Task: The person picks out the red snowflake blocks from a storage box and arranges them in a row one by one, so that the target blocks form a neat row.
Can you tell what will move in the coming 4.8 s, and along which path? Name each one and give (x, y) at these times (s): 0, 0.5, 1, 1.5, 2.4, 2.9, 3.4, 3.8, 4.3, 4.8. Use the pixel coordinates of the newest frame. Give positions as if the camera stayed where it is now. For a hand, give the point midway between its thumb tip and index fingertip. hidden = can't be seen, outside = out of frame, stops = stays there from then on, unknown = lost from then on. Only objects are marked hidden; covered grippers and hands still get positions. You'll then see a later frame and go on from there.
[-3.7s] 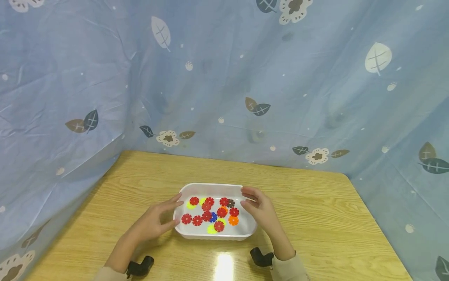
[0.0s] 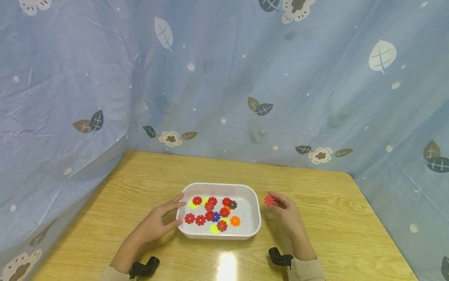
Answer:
red snowflake block: (269, 201) (275, 205) (274, 208) stops
red snowflake block: (222, 226) (222, 226) (222, 226) (222, 226) (222, 226) (222, 226) (222, 226) (221, 225) (221, 222) (218, 217)
right hand: (270, 200) (277, 204) (278, 208) (279, 205) (245, 203) (221, 217) (220, 226) (221, 227) (222, 226) (219, 218)

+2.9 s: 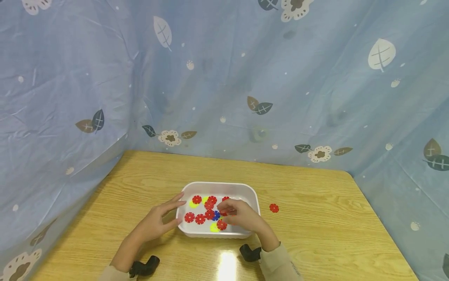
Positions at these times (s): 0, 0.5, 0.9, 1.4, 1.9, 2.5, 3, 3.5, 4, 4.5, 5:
red snowflake block: (222, 225) (222, 225) (221, 224) (220, 221) (218, 216) (241, 199) (271, 194) (284, 199) (284, 207) stops
right hand: (221, 215) (220, 225) (221, 226) (221, 225) (219, 217) (242, 199) (274, 195) (287, 198) (288, 206) (290, 208) (277, 194)

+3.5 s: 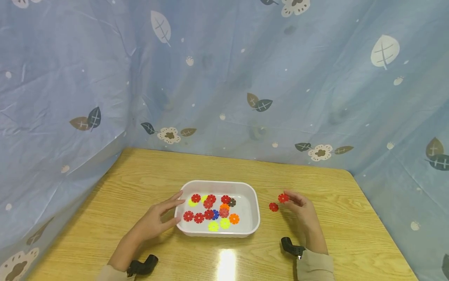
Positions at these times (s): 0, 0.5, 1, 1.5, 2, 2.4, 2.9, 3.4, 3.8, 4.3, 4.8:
red snowflake block: (283, 198) (284, 206) stops
right hand: (286, 197) (287, 205) (289, 207) (277, 194) (246, 196) (229, 197) (221, 203) (223, 211) (223, 216) (223, 213) (222, 206)

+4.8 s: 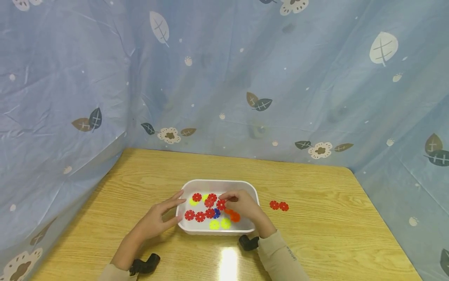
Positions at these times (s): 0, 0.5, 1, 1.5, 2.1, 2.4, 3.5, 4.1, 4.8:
red snowflake block: (222, 205) (233, 195) (269, 192) (291, 199) (294, 206) stops
right hand: (223, 204) (236, 196) (273, 192) (294, 198) (300, 206) (300, 205) (240, 190) (225, 191) (227, 198)

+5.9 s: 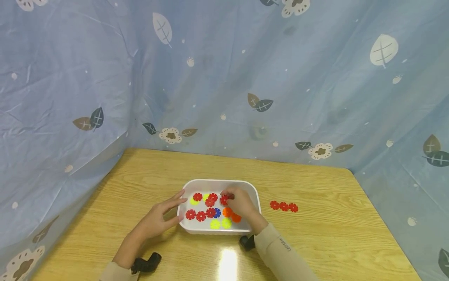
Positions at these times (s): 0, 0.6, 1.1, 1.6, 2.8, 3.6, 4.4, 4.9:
red snowflake block: (224, 200) (230, 192) (261, 189) (295, 192) (303, 207) stops
right hand: (225, 201) (232, 192) (263, 189) (296, 192) (309, 208) (307, 199) (255, 195) (216, 200)

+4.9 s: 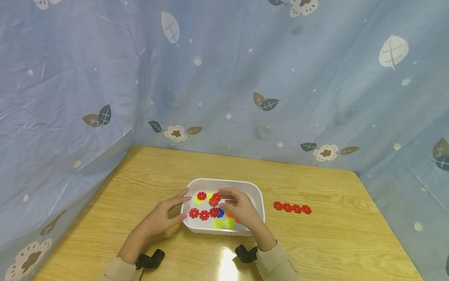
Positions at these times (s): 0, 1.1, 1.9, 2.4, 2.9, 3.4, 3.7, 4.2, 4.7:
red snowflake block: (214, 212) (214, 212) (215, 211) (218, 202) (251, 195) (288, 196) (308, 200) (316, 208) (317, 210)
right hand: (220, 199) (213, 212) (212, 211) (218, 204) (253, 196) (291, 196) (310, 199) (321, 208) (323, 212)

